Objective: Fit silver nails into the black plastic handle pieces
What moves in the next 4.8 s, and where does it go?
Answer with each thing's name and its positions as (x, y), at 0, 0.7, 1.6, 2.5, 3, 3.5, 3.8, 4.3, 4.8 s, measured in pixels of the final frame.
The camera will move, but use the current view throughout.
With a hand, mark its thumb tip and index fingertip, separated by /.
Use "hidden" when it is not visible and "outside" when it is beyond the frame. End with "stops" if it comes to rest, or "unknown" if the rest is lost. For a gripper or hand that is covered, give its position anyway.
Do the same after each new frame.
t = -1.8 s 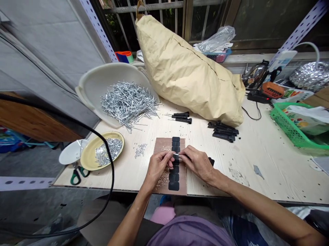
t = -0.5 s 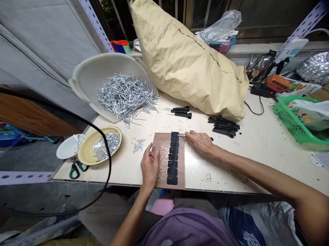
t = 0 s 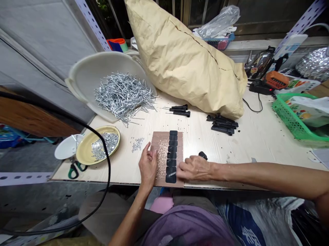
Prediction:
black plastic handle piece with metal pin: (189, 165) (186, 152) (189, 162) (188, 153) stops
black plastic handle piece with metal pin: (180, 113) (180, 113) (180, 113) (178, 113) (178, 115) (184, 119) (187, 127) (188, 131) (190, 136)
left hand: (156, 151)/(149, 143) (155, 151)/(149, 143) (156, 151)/(149, 143) (141, 153)/(141, 146) (128, 144)/(133, 142) (136, 143)/(137, 140) (145, 147)/(141, 136) (137, 134)/(134, 126) (130, 140)/(130, 135)
right hand: (182, 157)/(181, 158) (183, 153)/(182, 154) (184, 162)/(184, 162) (173, 116)/(174, 114) (174, 118)/(174, 117) (179, 119)/(179, 118) (183, 127)/(183, 126) (185, 133)/(183, 131) (188, 137)/(185, 135)

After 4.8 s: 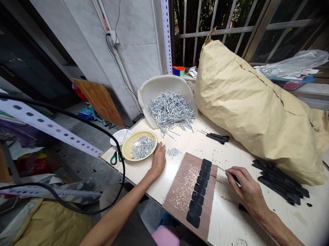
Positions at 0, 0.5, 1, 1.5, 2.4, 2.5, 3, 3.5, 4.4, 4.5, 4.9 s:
black plastic handle piece with metal pin: (236, 179) (233, 180) (227, 180) (231, 187) (217, 177) (218, 178) (213, 181) (218, 180) (222, 189) (217, 186) (226, 188)
left hand: (164, 150)/(165, 145) (167, 152)/(169, 151) (167, 152)/(170, 151) (169, 153)/(170, 154) (191, 160)/(190, 161) (192, 162)/(191, 164) (196, 167)/(195, 166) (198, 168)/(196, 168) (202, 172)/(199, 171) (201, 170)/(197, 170) (204, 172)/(200, 171)
right hand: (229, 176)/(226, 172) (226, 178)/(223, 174) (222, 179)/(218, 174) (224, 181)/(219, 175) (202, 169)/(199, 165) (203, 171)/(199, 167) (206, 176)/(202, 172) (206, 175)/(203, 174) (206, 178)/(204, 175) (204, 179)/(203, 171) (213, 180)/(210, 178)

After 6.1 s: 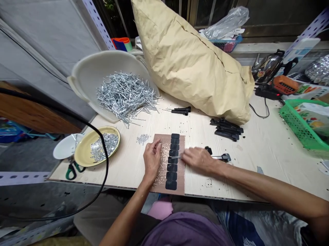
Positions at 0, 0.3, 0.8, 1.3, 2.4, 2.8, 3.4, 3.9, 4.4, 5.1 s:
black plastic handle piece with metal pin: (193, 154) (191, 162) (194, 155) (195, 142) (212, 150) stops
black plastic handle piece with metal pin: (179, 111) (179, 111) (179, 111) (179, 111) (178, 112) (178, 113) (177, 125) (177, 140) (179, 143) (180, 147)
left hand: (161, 144)/(161, 140) (160, 144)/(160, 140) (160, 145)/(160, 140) (159, 144)/(159, 140) (152, 148)/(153, 143) (135, 145)/(136, 140) (140, 140)/(142, 142) (151, 140)/(152, 141) (153, 140)/(155, 140) (157, 142)/(159, 142)
right hand: (185, 153)/(184, 154) (185, 158)/(185, 160) (185, 159)/(186, 160) (185, 153)/(186, 155) (173, 114)/(173, 112) (175, 117)/(172, 114) (168, 125)/(166, 123) (162, 141)/(162, 140) (166, 143)/(166, 143) (168, 145)/(168, 147)

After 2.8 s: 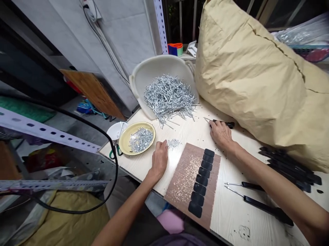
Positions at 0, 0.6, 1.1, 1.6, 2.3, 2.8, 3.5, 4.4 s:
black plastic handle piece with metal pin: (217, 125) (217, 141) (216, 160) (218, 165) (218, 169) (234, 174) (228, 207) (229, 201)
left hand: (167, 147)/(169, 142) (175, 145)/(176, 147) (188, 151)/(188, 151) (191, 152)/(192, 151) (194, 155)/(195, 155) unknown
right hand: (213, 129)/(210, 125) (210, 139)/(206, 136) (201, 156)/(199, 154) (204, 159)/(203, 159) (204, 162)/(203, 163) (221, 165)/(219, 164) (215, 190)/(214, 194) (221, 195)/(216, 200)

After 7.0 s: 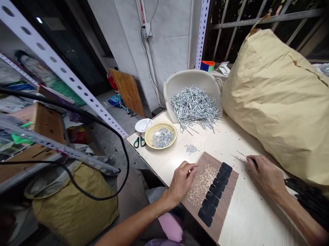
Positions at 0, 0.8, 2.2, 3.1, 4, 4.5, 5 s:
black plastic handle piece with metal pin: (256, 163) (309, 236) (244, 193) (248, 200) (254, 199) (253, 201) (250, 202)
left hand: (198, 171)/(202, 167) (197, 167)/(198, 159) (211, 166)/(211, 167) (226, 180)/(224, 182) (224, 175)/(222, 175) (225, 177)/(220, 178) (227, 179)/(222, 180)
right hand: (252, 163)/(251, 161) (289, 221)/(282, 215) (227, 181)/(223, 177) (232, 189)/(226, 188) (235, 187)/(230, 183) (233, 186)/(229, 187) (232, 188)/(228, 187)

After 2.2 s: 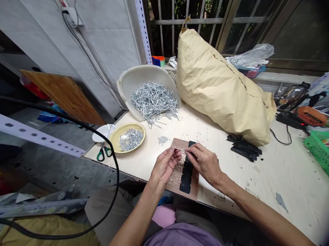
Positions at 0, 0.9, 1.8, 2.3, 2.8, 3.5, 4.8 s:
black plastic handle piece with metal pin: (199, 156) (204, 160) (207, 157) (207, 158) (206, 161) (209, 164) (216, 155)
left hand: (175, 148)/(176, 149) (189, 154)/(189, 156) (187, 150)/(186, 151) (188, 151)/(186, 154) (190, 152)/(187, 155) (177, 149)/(179, 147) (177, 150)/(177, 147)
right hand: (189, 153)/(186, 152) (194, 158)/(191, 160) (195, 156)/(192, 155) (194, 155)/(193, 158) (194, 157)/(193, 158) (199, 161)/(198, 161) (206, 152)/(208, 154)

